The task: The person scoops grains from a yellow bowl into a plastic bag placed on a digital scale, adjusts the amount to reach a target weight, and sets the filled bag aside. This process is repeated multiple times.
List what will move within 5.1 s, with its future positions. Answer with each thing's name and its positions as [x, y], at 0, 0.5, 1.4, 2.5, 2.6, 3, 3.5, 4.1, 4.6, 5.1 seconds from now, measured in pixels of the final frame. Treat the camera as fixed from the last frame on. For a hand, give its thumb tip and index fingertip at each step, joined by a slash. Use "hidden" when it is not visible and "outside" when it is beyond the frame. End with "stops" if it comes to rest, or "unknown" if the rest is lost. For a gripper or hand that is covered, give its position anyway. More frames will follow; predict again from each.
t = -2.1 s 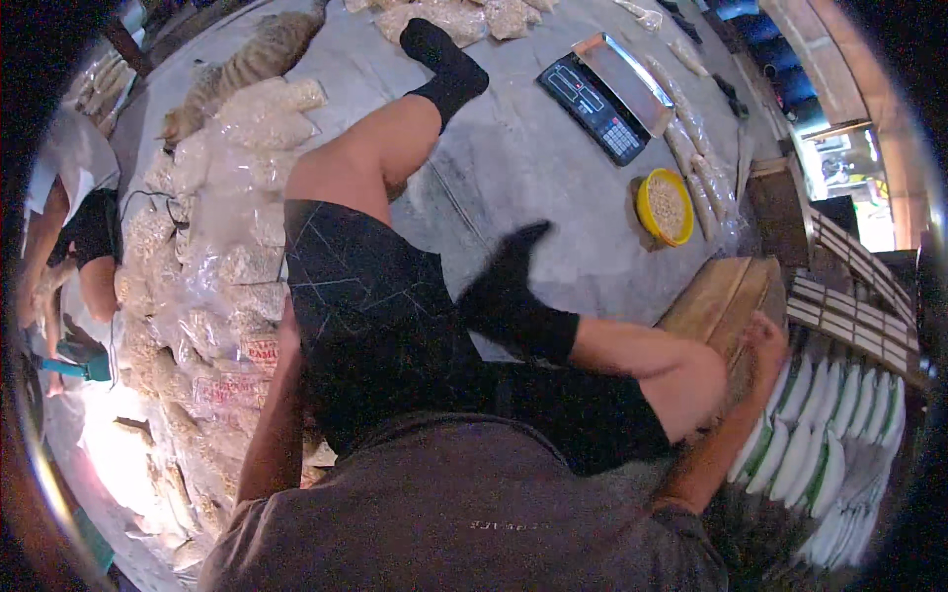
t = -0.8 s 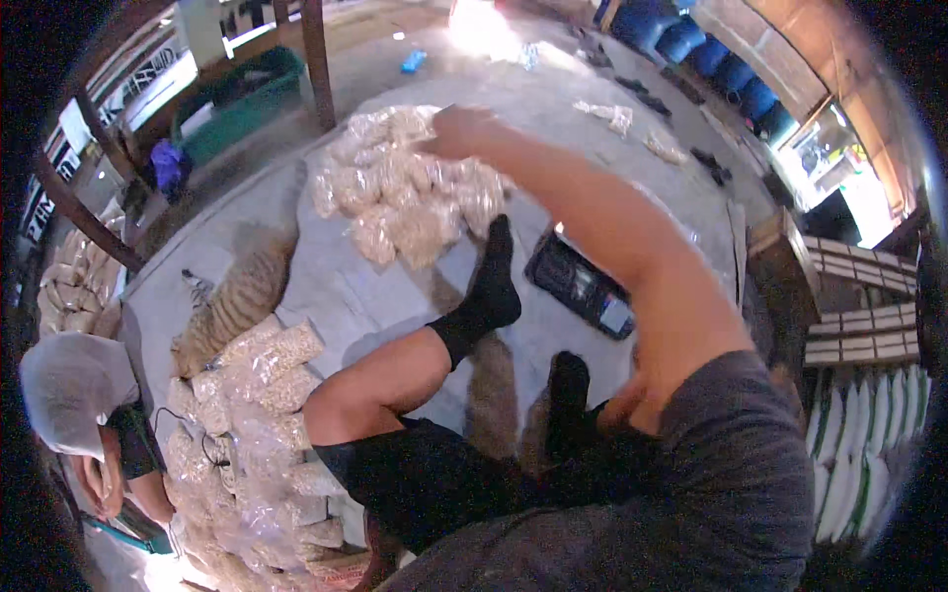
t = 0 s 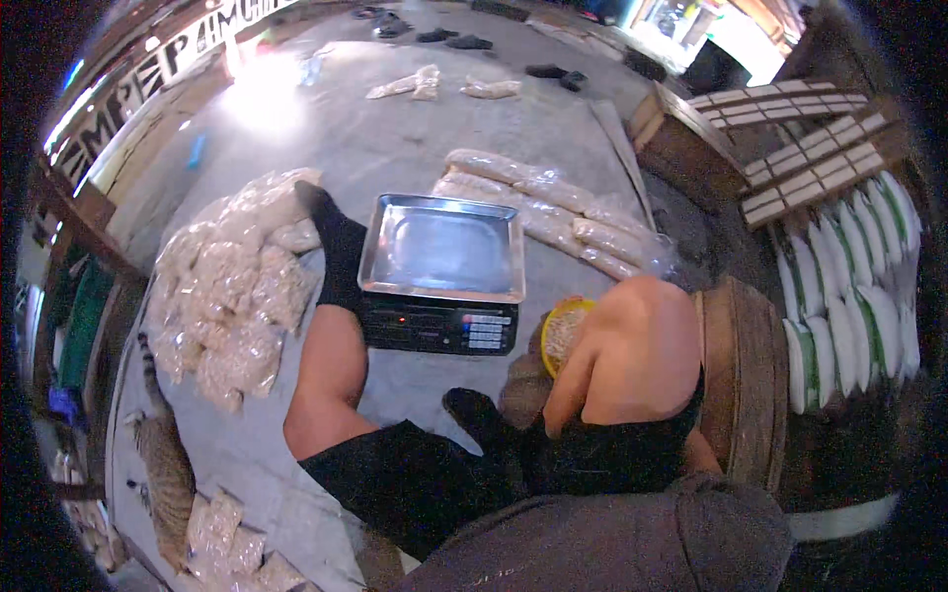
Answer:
short clear bag of grains: [615, 244] [615, 244] [637, 225] [453, 252] [453, 252] [453, 252] [459, 249] [445, 240] [442, 243] [466, 248]
right hand: [629, 371]/[635, 362] [609, 358]/[614, 351] [666, 192]/[668, 199] [574, 262]/[579, 262] [562, 280]/[567, 276] [549, 295]/[547, 283] [536, 279]/[529, 267] [506, 289]/[509, 283] [493, 292]/[498, 288] [548, 283]/[554, 287]

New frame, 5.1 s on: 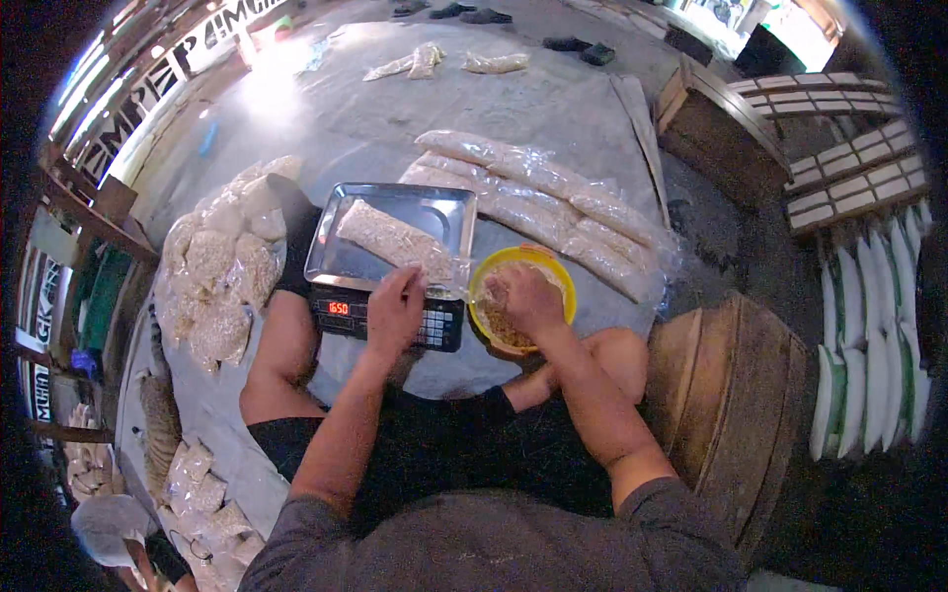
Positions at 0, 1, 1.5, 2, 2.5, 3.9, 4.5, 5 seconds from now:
short clear bag of grains: [396, 241] [380, 236] [232, 482] [310, 582] stops
short clear bag of grains: [526, 219] [548, 220] [555, 188] [547, 164] [396, 246] [390, 245] [390, 245] [315, 275]
short clear bag of grains: [604, 265] [604, 265] [604, 265] [604, 265] [604, 265] [604, 265] [628, 250] [591, 204]
left hand: [421, 287]/[416, 274] [460, 284]/[458, 259] [215, 450]/[196, 444] outside [256, 508]/[238, 521] [502, 405]/[506, 389] [489, 316]/[489, 292] [370, 263]/[362, 243]
right hand: [490, 281]/[504, 286] [579, 237]/[591, 244] [615, 178]/[615, 164] [546, 85]/[555, 59] [481, 254]/[485, 258] [578, 231]/[587, 227] [676, 282]/[684, 284] [589, 126]/[599, 112]

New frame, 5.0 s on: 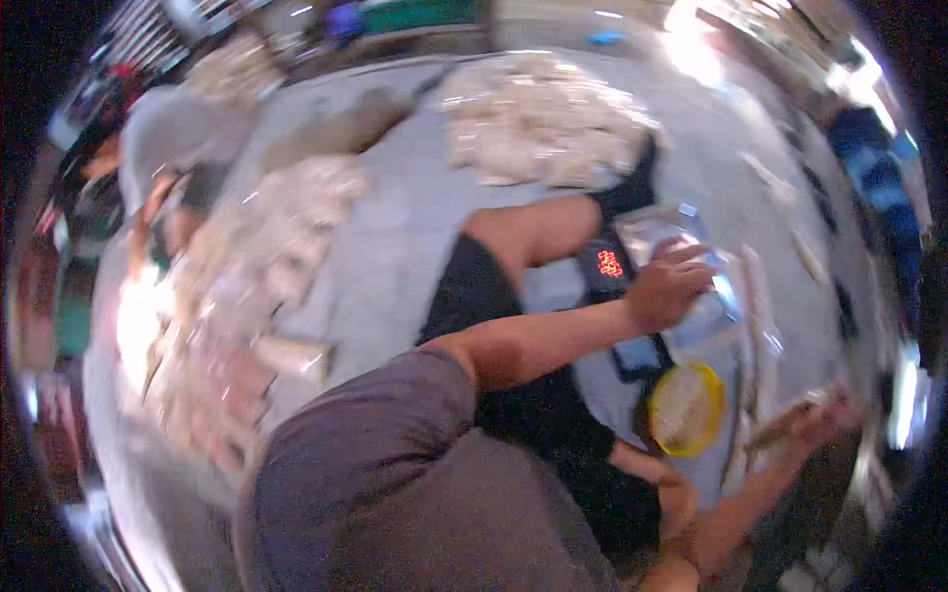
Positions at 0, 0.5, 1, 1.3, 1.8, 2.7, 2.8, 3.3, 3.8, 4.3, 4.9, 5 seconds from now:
short clear bag of grains: [655, 244] [295, 315] [275, 295] hidden hidden hidden hidden hidden hidden hidden hidden hidden
short clear bag of grains: [782, 425] [692, 286] [700, 298] [700, 298] [700, 298] [707, 298] [707, 298] [696, 290] [685, 281] [686, 294] stops
left hand: [700, 296]/[712, 283] [304, 223]/[306, 208] [236, 268]/[224, 277] [469, 243]/[445, 218] [642, 430]/[652, 424] [707, 356]/[707, 352] [706, 355]/[707, 351] [700, 349]/[703, 344] [692, 311]/[695, 306] [653, 359]/[659, 349] [578, 419]/[578, 398] [578, 420]/[579, 400]
right hand: [826, 388]/[835, 387] [727, 359]/[737, 354] [760, 418]/[759, 405] [699, 400]/[708, 386] [686, 405]/[694, 394] [700, 371]/[703, 360] [698, 368]/[701, 359] [678, 356]/[680, 350] [676, 341]/[679, 345] [697, 382]/[687, 393] [707, 405]/[708, 406] [707, 406]/[708, 407]

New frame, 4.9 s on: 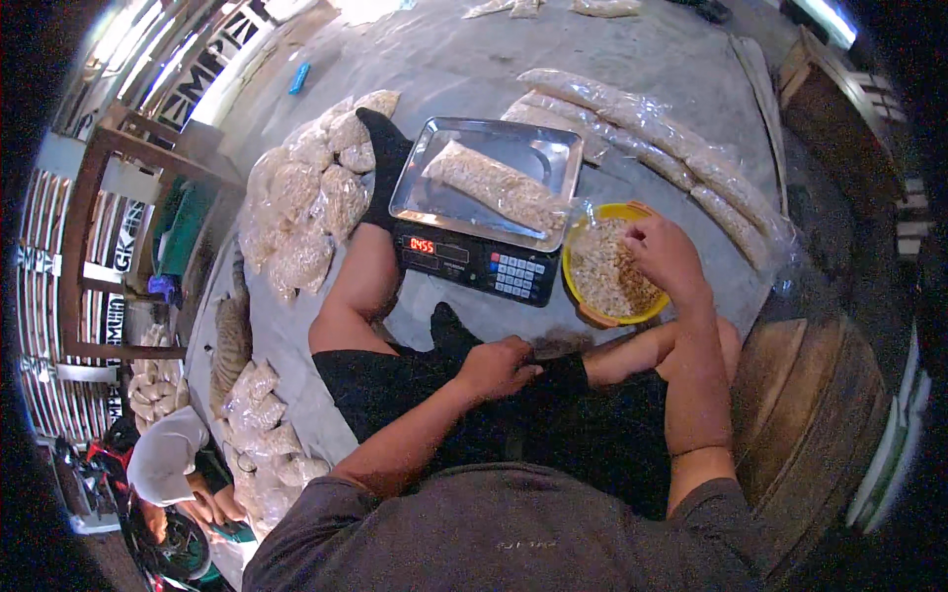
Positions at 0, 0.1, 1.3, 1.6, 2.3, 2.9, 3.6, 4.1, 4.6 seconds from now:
left hand: [538, 372]/[526, 354] [538, 374]/[527, 355] [539, 365]/[524, 353] [576, 318]/[563, 308] [555, 232]/[546, 234] [555, 224]/[548, 228] [514, 193]/[513, 187] [523, 377]/[519, 348] [573, 362]/[583, 333]
right hand: [628, 239]/[633, 236] [628, 240]/[633, 237] [627, 221]/[626, 206] [598, 252]/[593, 232] [569, 250]/[556, 223] [565, 237]/[565, 232] [557, 225]/[568, 231] [627, 208]/[629, 216] [632, 144]/[639, 159]

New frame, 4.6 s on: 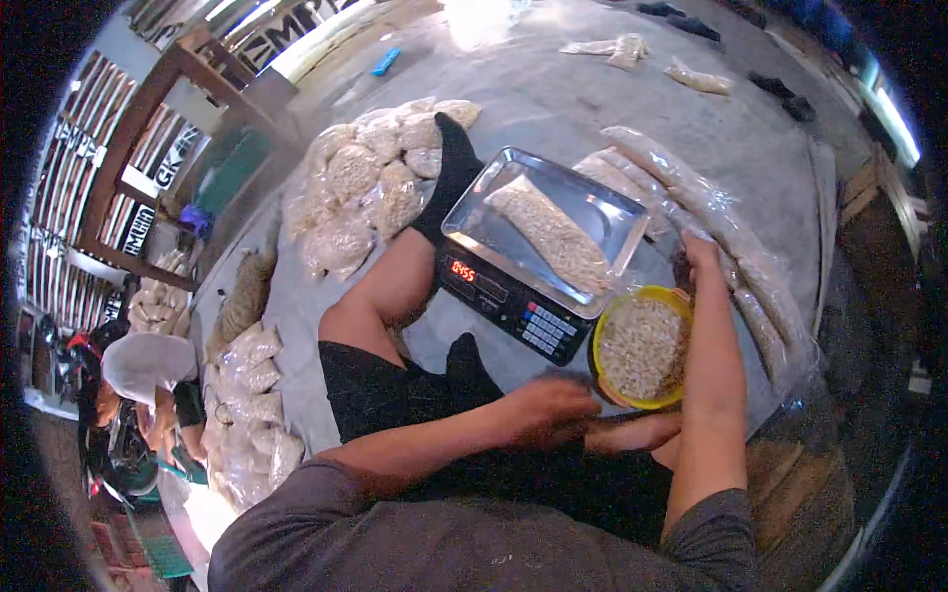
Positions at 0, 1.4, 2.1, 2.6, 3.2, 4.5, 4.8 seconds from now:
short clear bag of grains: [619, 185] [619, 185] [551, 228] [547, 226] [538, 230] [344, 356] [285, 466]
short clear bag of grains: hidden [694, 303] [694, 303] [694, 303] [694, 303] [768, 293] [704, 241]
left hand: [579, 428]/[597, 403] [595, 543]/[656, 510] [596, 294]/[595, 286] [574, 262]/[575, 257] [517, 378]/[517, 362] [277, 353]/[251, 327] [235, 420]/[235, 412]
right hand: [694, 227]/[696, 242] [619, 331]/[624, 304] [605, 305]/[618, 303] [591, 294]/[605, 293] [683, 316]/[689, 309] [811, 206]/[813, 183] [759, 162]/[764, 130]

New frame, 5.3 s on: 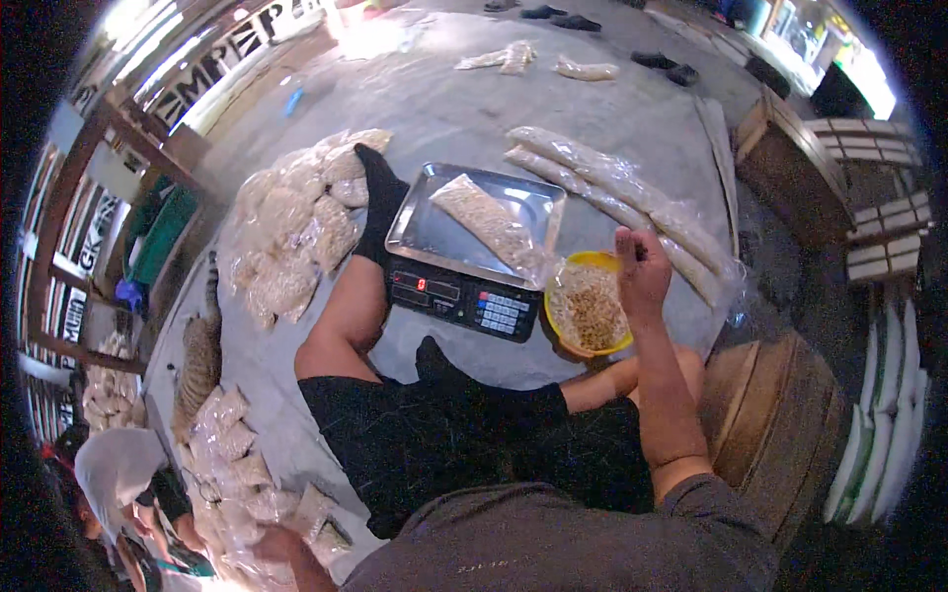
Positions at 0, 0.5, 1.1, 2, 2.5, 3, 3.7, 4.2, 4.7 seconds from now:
short clear bag of grains: [304, 518] hidden hidden hidden hidden hidden hidden [251, 528] hidden
short clear bag of grains: [486, 222] [486, 222] [489, 218] [481, 219] [486, 214] [483, 223] [487, 216] [391, 264] [273, 507]
short clear bag of grains: [692, 271] [692, 271] [692, 271] [692, 271] [692, 271] [692, 271] [677, 204] [502, 194] [477, 235]
left hand: [273, 517]/[256, 535] [528, 380]/[530, 355] [528, 258]/[528, 255] [508, 234]/[509, 229] [506, 241]/[500, 222] [487, 415]/[480, 389] [565, 290]/[568, 256] [331, 255]/[336, 246] [196, 486]/[188, 485]
right hand: [613, 234]/[618, 244] [569, 288]/[575, 288] [556, 261]/[560, 252] [519, 273]/[528, 273] [569, 270]/[580, 284] [659, 199]/[667, 212] [715, 144]/[716, 151] [607, 161]/[608, 164] [606, 234]/[604, 232]

